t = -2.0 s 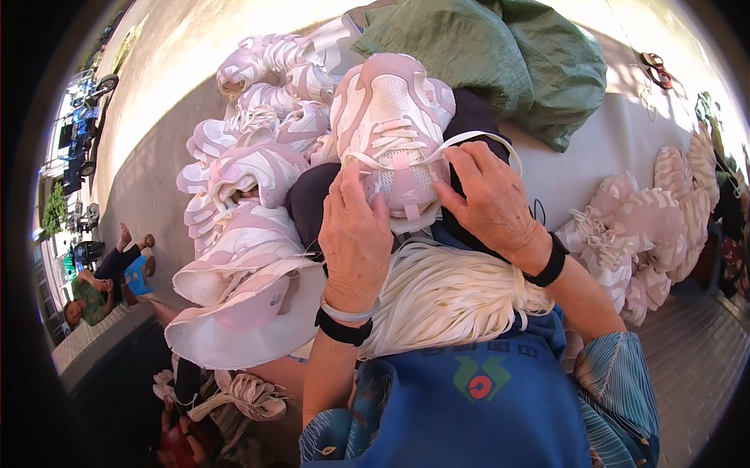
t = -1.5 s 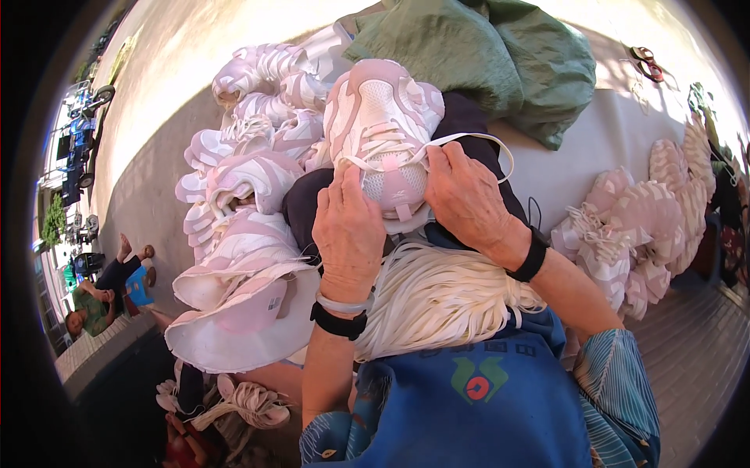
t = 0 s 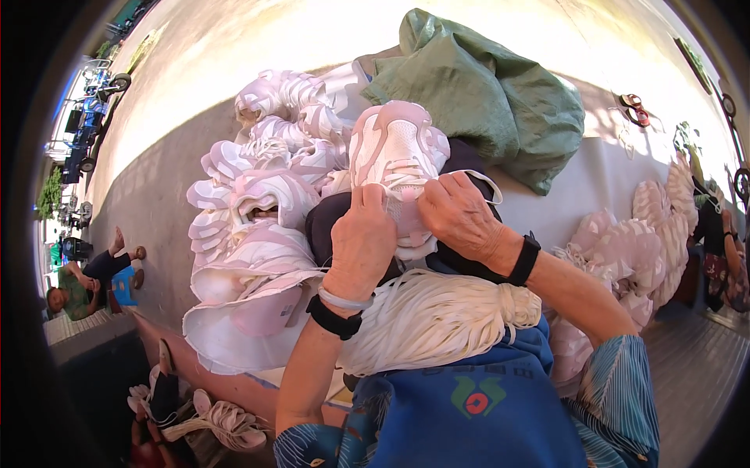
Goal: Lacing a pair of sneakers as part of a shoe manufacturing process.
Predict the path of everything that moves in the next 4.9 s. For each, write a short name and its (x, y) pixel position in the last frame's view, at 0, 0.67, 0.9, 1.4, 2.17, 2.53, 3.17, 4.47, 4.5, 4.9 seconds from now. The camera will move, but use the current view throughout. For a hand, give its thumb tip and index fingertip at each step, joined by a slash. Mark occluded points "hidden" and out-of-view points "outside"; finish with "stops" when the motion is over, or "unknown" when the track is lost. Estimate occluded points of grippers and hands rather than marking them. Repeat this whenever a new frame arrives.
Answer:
white flat shoelace: (404, 177) (404, 180) (405, 183) (404, 178) (405, 177) (406, 185) (412, 199) (413, 196) stops
left hand: (382, 216)/(381, 200) (387, 215)/(380, 199) (386, 214)/(379, 200) (385, 210)/(378, 196) (386, 211)/(377, 198) (385, 227)/(378, 205) (405, 248)/(425, 261) (434, 229)/(458, 238) (427, 227)/(451, 236) (412, 232)/(434, 253)
right hand: (431, 217)/(434, 210) (426, 225)/(427, 213) (404, 271)/(404, 261) (400, 212)/(408, 206) (396, 210)/(403, 209) (421, 232)/(428, 235) (467, 360)/(474, 359) (462, 333)/(467, 328) (466, 326)/(470, 320) (470, 273)/(465, 295)

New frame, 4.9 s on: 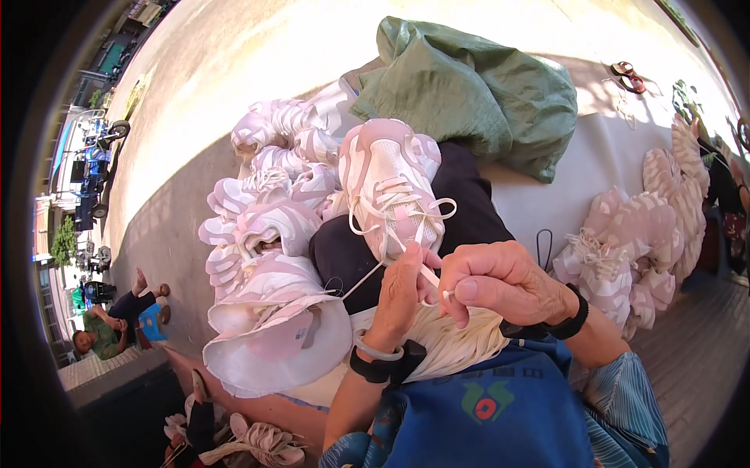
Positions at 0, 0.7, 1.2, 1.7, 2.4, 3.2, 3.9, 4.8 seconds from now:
left hand: (408, 246)/(435, 263) (293, 278)/(320, 296) (345, 258)/(342, 286) (365, 258)/(359, 253) (374, 252)/(372, 244) (370, 244)/(373, 236) (368, 242)/(369, 239) (371, 239)/(366, 237)
right hand: (455, 288)/(455, 310) (464, 242)/(477, 232) (426, 176)/(430, 169) (473, 218)/(476, 232) (469, 236)/(464, 234) (461, 245)/(459, 240) (463, 227)/(467, 224) (455, 220)/(459, 215)

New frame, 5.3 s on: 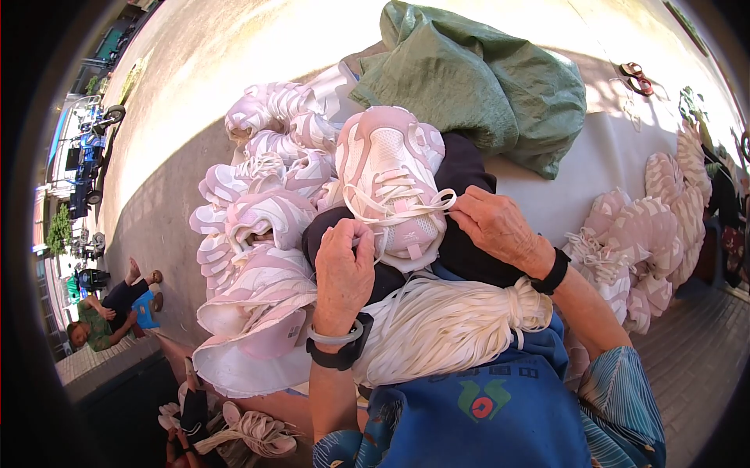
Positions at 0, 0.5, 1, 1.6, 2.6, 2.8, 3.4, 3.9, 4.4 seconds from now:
left hand: (368, 233)/(362, 233) (367, 233)/(363, 235) (367, 230)/(364, 233) (365, 233)/(360, 235) (372, 239)/(368, 231) (378, 251)/(371, 234) (380, 251)/(368, 230) (371, 243)/(371, 225) (371, 245)/(378, 226)

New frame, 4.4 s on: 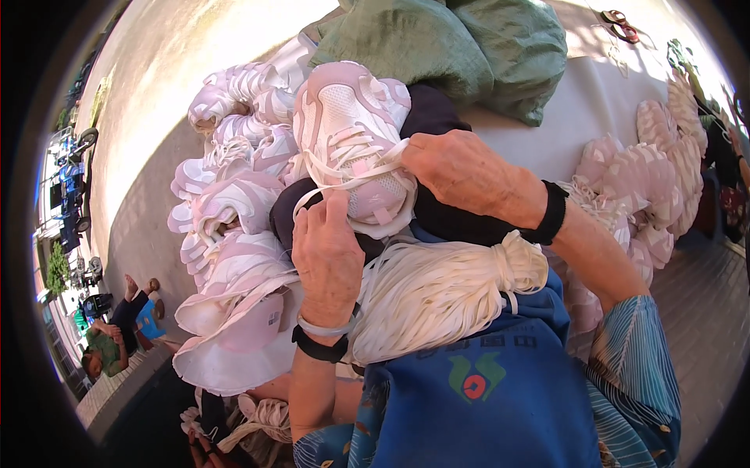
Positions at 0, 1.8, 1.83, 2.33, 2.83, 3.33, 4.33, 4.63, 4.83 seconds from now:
white flat shoelace: (356, 166) (360, 163) (359, 164) (358, 160) (358, 163) (373, 159) (365, 162) stops
left hand: (338, 216)/(341, 194) (400, 205)/(396, 198) (400, 205)/(393, 198) (398, 186)/(387, 173) (393, 195)/(382, 197) (345, 119)/(347, 128) unknown
right hand: (416, 171)/(416, 166) (415, 180)/(424, 166) (414, 187)/(423, 169) (414, 189)/(415, 178) (414, 187)/(414, 172) (416, 183)/(419, 165) (374, 322)/(376, 312) (380, 315)/(382, 305) (381, 313)/(382, 305)

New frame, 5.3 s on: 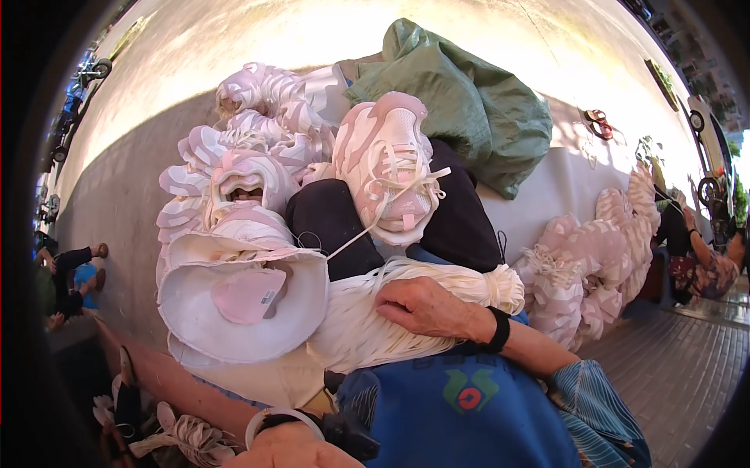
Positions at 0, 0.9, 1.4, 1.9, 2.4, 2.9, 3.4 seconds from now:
pink and white sneaker upper: (394, 168) (394, 168) (394, 168) (394, 168) (393, 169) (396, 177) (405, 198)
white flat shoelace: (398, 178) (398, 178) (398, 178) (400, 178) (394, 179) (392, 189) (378, 214)
right hand: (381, 313)/(383, 307) (380, 309)/(382, 306) (382, 307)/(384, 303) (441, 180)/(448, 162) (417, 165)/(429, 153) (430, 169)/(426, 173) (415, 228)/(398, 182)

